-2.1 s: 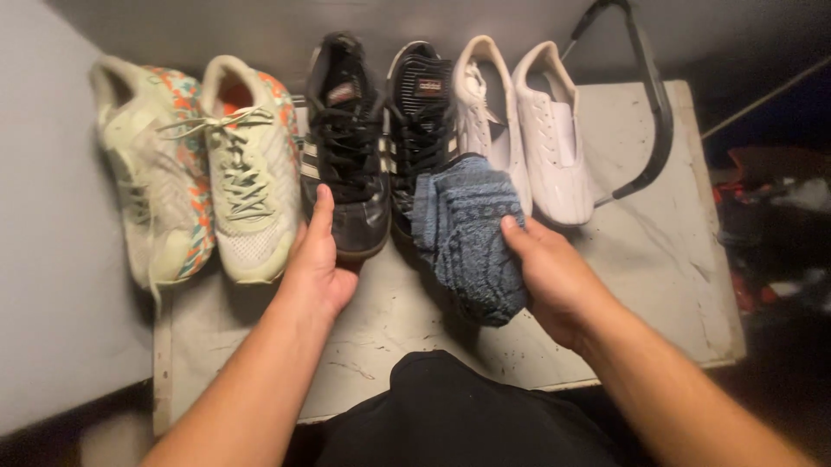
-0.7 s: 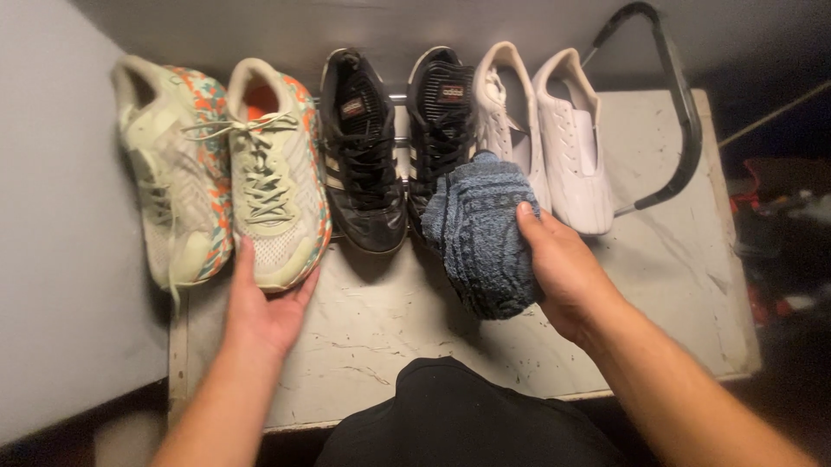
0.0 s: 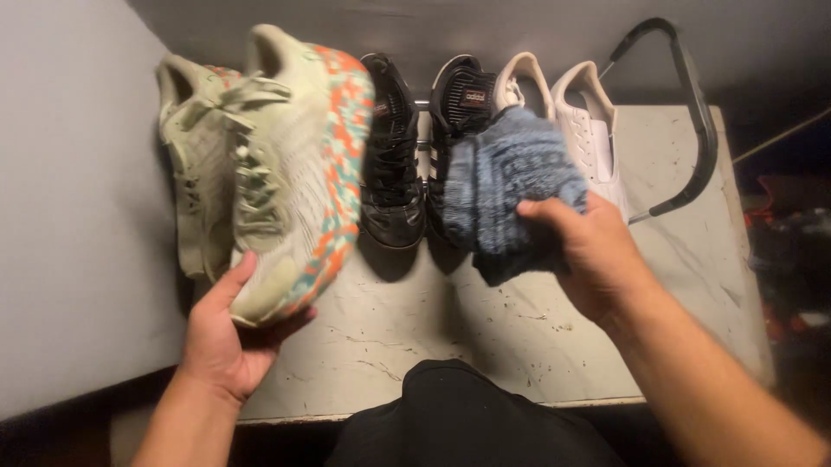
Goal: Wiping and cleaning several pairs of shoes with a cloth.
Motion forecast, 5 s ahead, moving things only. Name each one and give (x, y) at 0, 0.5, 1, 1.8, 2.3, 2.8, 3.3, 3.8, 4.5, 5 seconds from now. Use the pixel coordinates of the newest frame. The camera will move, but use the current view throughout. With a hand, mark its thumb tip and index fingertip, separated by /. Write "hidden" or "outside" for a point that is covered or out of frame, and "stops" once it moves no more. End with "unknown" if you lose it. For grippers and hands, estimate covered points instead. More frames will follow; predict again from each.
blue knitted cloth: (512, 192) (498, 135) (381, 254) (462, 176) (411, 244) (480, 168) (406, 266) (495, 153) (420, 239) (472, 189)
pale green running shoe with patterned sole: (292, 182) (408, 246) (413, 213) (402, 258) (408, 241) (404, 246) (413, 235) (411, 239) (410, 250) (432, 275)
left hand: (253, 256)/(277, 248) (344, 294)/(378, 307) (331, 292)/(357, 286) (351, 300)/(378, 299) (348, 290)/(384, 303) (349, 295)/(379, 296) (346, 297)/(378, 309) (352, 297)/(381, 298) (357, 300)/(377, 278) (386, 310)/(381, 242)
right hand: (522, 209)/(529, 191) (491, 183)/(503, 124) (406, 322)/(354, 294) (513, 256)/(457, 191) (474, 276)/(400, 271) (485, 222)/(470, 169) (436, 321)/(383, 308) (547, 192)/(499, 140) (483, 299)/(413, 282) (511, 221)/(464, 178)

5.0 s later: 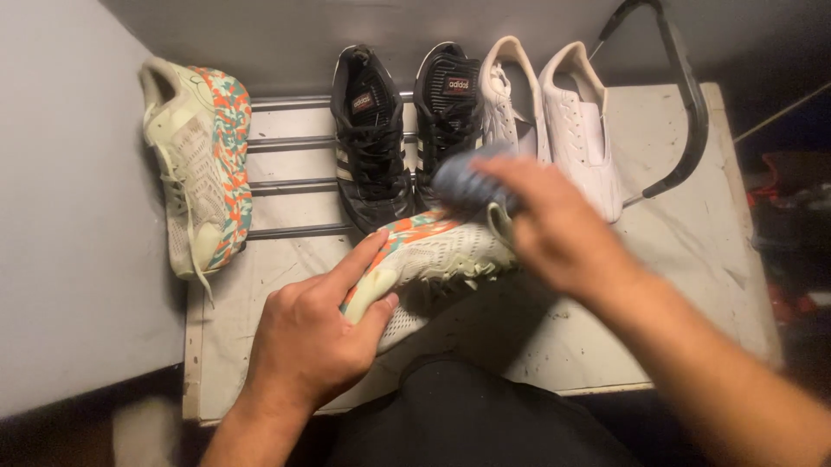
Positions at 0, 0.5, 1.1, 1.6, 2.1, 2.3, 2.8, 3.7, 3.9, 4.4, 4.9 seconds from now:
blue knitted cloth: (474, 179) (442, 226) (498, 206) (427, 262) (539, 225) (543, 234) (522, 277) (489, 294) (492, 288) stops
pale green running shoe with patterned sole: (435, 266) (450, 250) (453, 273) (460, 271) (414, 286) (353, 257) (253, 164) (237, 165) (287, 167) stops
pale green running shoe with patterned sole: (197, 169) (197, 169) (197, 169) (197, 169) (197, 169) (197, 169) (197, 169) (197, 169) (197, 169) (178, 170) (146, 207)
left hand: (389, 302)/(382, 234) (386, 307)/(356, 227) (394, 316)/(374, 233) (377, 325)/(360, 299) (312, 331)/(296, 265) (261, 330)/(247, 275) (239, 252)/(215, 232) (242, 233)/(259, 237) (178, 249)/(232, 251) (161, 248)/(179, 242) (146, 311)/(105, 279)
right hand: (514, 211)/(466, 168) (491, 291)/(411, 238) (550, 250)/(491, 214) (464, 318)/(405, 284) (590, 260)/(537, 207) (577, 250)/(546, 209) (539, 277)/(509, 243) (502, 282)/(481, 257) stops

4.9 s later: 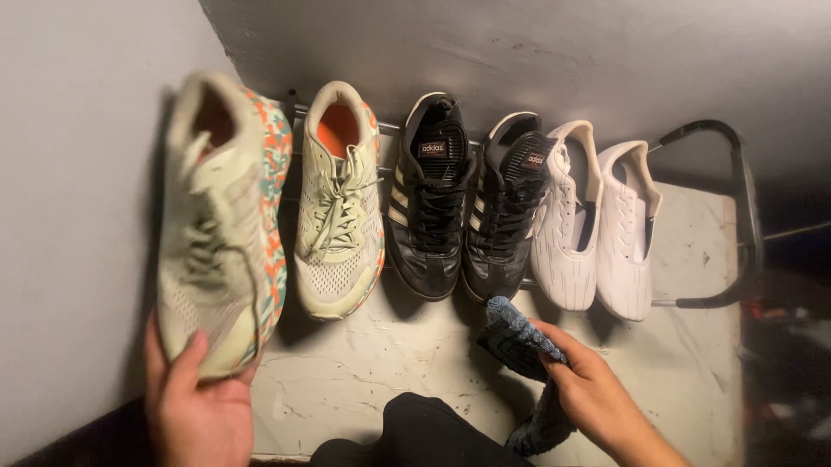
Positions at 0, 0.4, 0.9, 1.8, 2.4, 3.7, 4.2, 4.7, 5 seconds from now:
blue knitted cloth: (526, 357) (547, 349) (645, 297) (580, 365) (631, 274) (576, 288) (581, 273) (627, 293) (613, 275)
pale green running shoe with patterned sole: (221, 227) (262, 246) (499, 359) (540, 322) (535, 339) (513, 326) (511, 330) (524, 337) (551, 350)
left hand: (205, 339)/(162, 294) (155, 390)/(144, 360) (379, 383)/(397, 345) (436, 379)/(454, 401) (458, 378)/(469, 397) (431, 372)/(444, 394) (438, 372)/(456, 374) (459, 378)/(443, 308) (496, 374)/(518, 288)
right hand: (546, 357)/(522, 326) (572, 354)/(548, 314) (629, 359)/(630, 295) outside/(554, 414) (641, 346)/(621, 301) (592, 391)/(561, 306) (586, 341)/(585, 306) (645, 279)/(638, 236) (618, 288)/(578, 273)

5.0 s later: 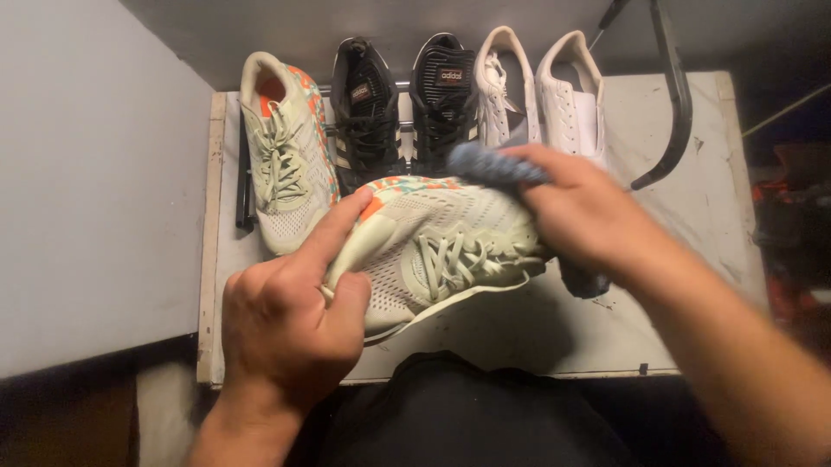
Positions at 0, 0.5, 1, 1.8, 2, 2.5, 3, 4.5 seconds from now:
blue knitted cloth: (513, 171) (403, 207) (509, 204) (385, 215) (401, 205) (541, 193) (486, 134) (462, 271)
pale green running shoe with patterned sole: (431, 253) (440, 259) (415, 268) (418, 278) (397, 287) (423, 267) (432, 254) (168, 177)
left hand: (346, 275)/(364, 192) (352, 278)/(356, 262) (328, 303)/(343, 222) (335, 301)/(334, 247) (335, 313)/(342, 233) (322, 311)/(325, 236) (358, 305)/(366, 260) (147, 290)/(121, 243)
right hand: (514, 181)/(484, 179) (468, 282)/(375, 202) (538, 213)/(497, 174) (446, 273)/(355, 219) (489, 246)/(400, 200) (570, 201)/(520, 157) (558, 185)/(551, 137) (485, 265)/(477, 229)

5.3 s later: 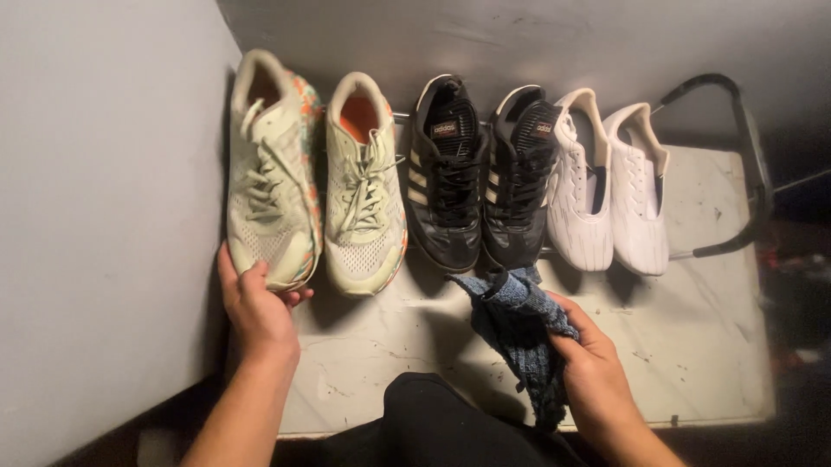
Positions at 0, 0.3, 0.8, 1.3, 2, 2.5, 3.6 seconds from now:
blue knitted cloth: (522, 331) (521, 322) (518, 296) (529, 294) (546, 299) (556, 297) (566, 332)
pale green running shoe with patterned sole: (364, 185) (364, 185) (365, 188) (357, 182) (348, 222) (353, 266) (492, 302)
left hand: (264, 270)/(246, 233) (258, 275)/(231, 251) (342, 262)/(353, 261) (363, 247)/(349, 242) (365, 290)/(261, 275) (363, 339)/(320, 322) (429, 388)/(457, 384)
right hand: (546, 337)/(536, 295) (545, 316)/(534, 281) (540, 289)/(534, 253) (553, 294)/(548, 253) (567, 300)/(562, 264) (580, 292)/(571, 256) (576, 401)/(540, 364)

